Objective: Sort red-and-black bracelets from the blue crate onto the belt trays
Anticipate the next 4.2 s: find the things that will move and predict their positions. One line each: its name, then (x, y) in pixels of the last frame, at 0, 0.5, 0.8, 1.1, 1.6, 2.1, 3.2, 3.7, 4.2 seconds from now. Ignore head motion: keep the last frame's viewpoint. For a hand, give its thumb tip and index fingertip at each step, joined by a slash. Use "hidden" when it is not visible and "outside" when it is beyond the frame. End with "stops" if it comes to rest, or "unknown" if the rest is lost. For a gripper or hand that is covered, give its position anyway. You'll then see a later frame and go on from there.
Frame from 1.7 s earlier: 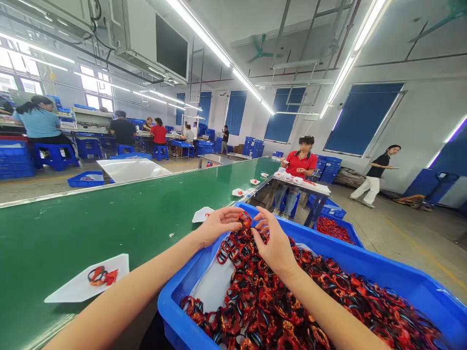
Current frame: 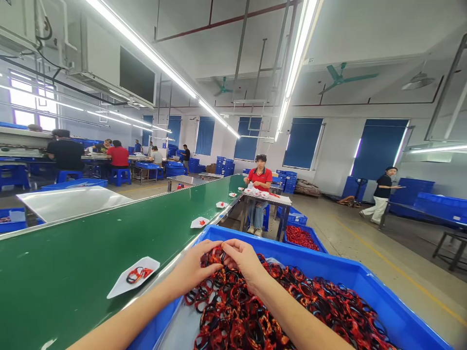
red-and-black bracelet: (215, 256) (215, 256) (228, 252) (236, 252) (200, 248) (195, 254) (168, 244) (142, 266) (74, 323)
left hand: (220, 266)/(226, 246) (216, 250)/(216, 259) (219, 257)/(220, 256) (221, 261)/(219, 246) (219, 256)/(211, 244) (217, 262)/(217, 246) (173, 239)/(172, 240) (197, 259)/(199, 260) (211, 275)/(207, 276)
right hand: (221, 242)/(221, 248) (221, 254)/(215, 252) (220, 257)/(215, 255) (216, 252)/(221, 255) (219, 297)/(217, 287) (219, 300)/(217, 295) (220, 297)/(217, 297) stops

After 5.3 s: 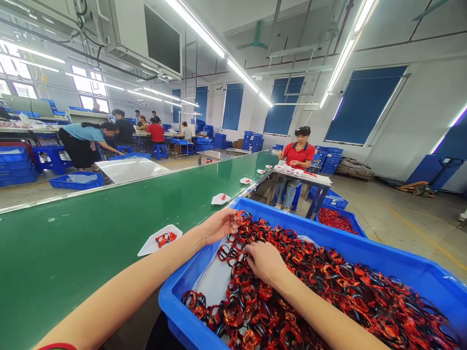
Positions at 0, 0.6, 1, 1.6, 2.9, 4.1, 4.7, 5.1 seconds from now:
red-and-black bracelet: (239, 219) (234, 222) (236, 226) (202, 206) (135, 251) stops
red-and-black bracelet: hidden hidden hidden hidden (250, 233) (244, 233) (244, 233) (237, 230)
left hand: (239, 212)/(237, 219) (237, 215)/(232, 221) (240, 218)/(237, 224) (209, 205)/(203, 209) (251, 243)/(250, 228) (250, 245)/(244, 227) (250, 245)/(242, 229) (250, 247)/(240, 234)
right hand: (248, 256)/(246, 256) (248, 256)/(245, 256) (248, 256)/(245, 256) (249, 256)/(245, 257) (244, 233)/(246, 232) (237, 252)/(237, 256) (245, 245)/(243, 248) (237, 231)/(238, 229)

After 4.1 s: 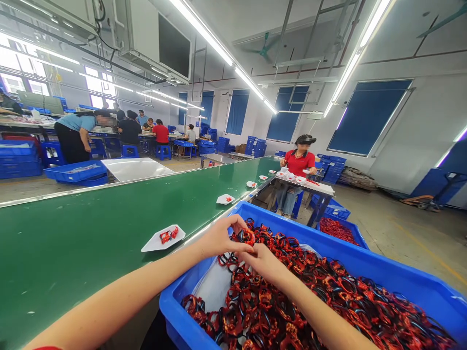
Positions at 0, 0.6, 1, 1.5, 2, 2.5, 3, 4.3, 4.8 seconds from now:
red-and-black bracelet: (247, 238) (246, 238) (240, 235) (242, 233) (248, 234) (287, 267) (271, 264) hidden hidden
left hand: (253, 251)/(246, 232) (252, 250)/(244, 234) (252, 252)/(243, 239) (253, 254)/(241, 240) (253, 246)/(249, 229) (285, 274)/(276, 269) (278, 283)/(273, 270) (233, 257)/(240, 253) (240, 253)/(240, 240)
right hand: (238, 257)/(238, 262) (247, 250)/(244, 253) (240, 236)/(241, 234) (243, 228)/(239, 234) (256, 236)/(252, 232) (294, 265)/(291, 259) (275, 266)/(280, 264) unknown

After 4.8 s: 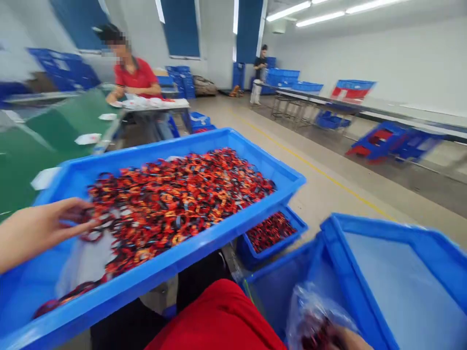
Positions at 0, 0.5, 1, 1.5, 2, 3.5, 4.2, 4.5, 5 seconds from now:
red-and-black bracelet: hidden hidden hidden hidden (19, 284) hidden hidden hidden outside
left hand: (94, 223)/(92, 212) (46, 264)/(65, 254) outside outside unknown

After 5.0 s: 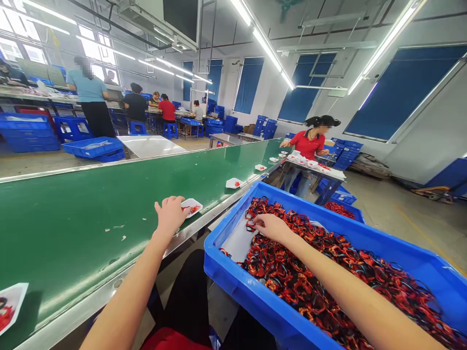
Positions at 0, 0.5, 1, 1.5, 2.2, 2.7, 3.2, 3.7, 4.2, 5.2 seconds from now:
red-and-black bracelet: (185, 207) (119, 246) stops
red-and-black bracelet: (252, 225) (252, 211) (243, 222) (243, 223) (237, 222) (201, 199) (188, 206) (151, 227) stops
red-and-black bracelet: hidden hidden hidden hidden hidden (259, 235) (258, 217) (251, 215) (242, 208) (211, 198)
left hand: (189, 206)/(186, 202) (241, 228)/(236, 201) (246, 230)/(245, 213) (246, 233)/(245, 215) (240, 227)/(236, 215) (206, 200)/(201, 200) (231, 207)/(228, 196) (253, 230)/(250, 212) (246, 223)/(245, 205) (209, 198)/(214, 198)
right hand: (256, 228)/(252, 226) (259, 213)/(258, 219) (250, 222)/(248, 227) (246, 226)/(241, 230) (246, 222)/(241, 227) (259, 238)/(257, 235) (257, 216)/(253, 215) (250, 217)/(247, 218) (254, 214)/(248, 212) (244, 226)/(242, 227)

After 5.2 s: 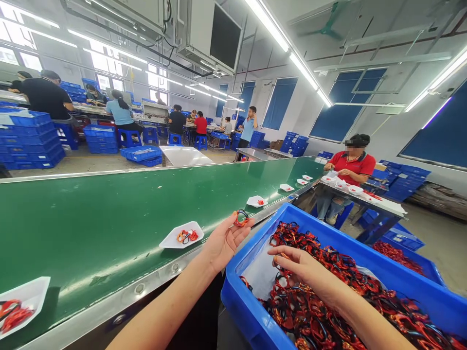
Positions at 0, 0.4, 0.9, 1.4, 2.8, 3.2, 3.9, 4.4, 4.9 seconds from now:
red-and-black bracelet: (242, 218) (246, 206) (250, 202) (243, 214) stops
red-and-black bracelet: hidden hidden (282, 257) (294, 248) (282, 236) (279, 240) (269, 225) (264, 218) (252, 199)
left hand: (236, 215)/(241, 215) (242, 201)/(245, 203) (247, 205)/(248, 198) (288, 237)/(287, 220) (278, 248)/(278, 210) (282, 255)/(285, 218) (273, 231)/(273, 208) (259, 212)/(270, 216) (259, 203)/(254, 193)
right hand: (273, 255)/(268, 255) (271, 264)/(266, 261) (275, 261)/(268, 257) (293, 233)/(277, 237) (303, 223)/(284, 238) (301, 228)/(281, 243) (288, 280)/(284, 278) (287, 277)/(284, 277) (281, 262)/(279, 265)

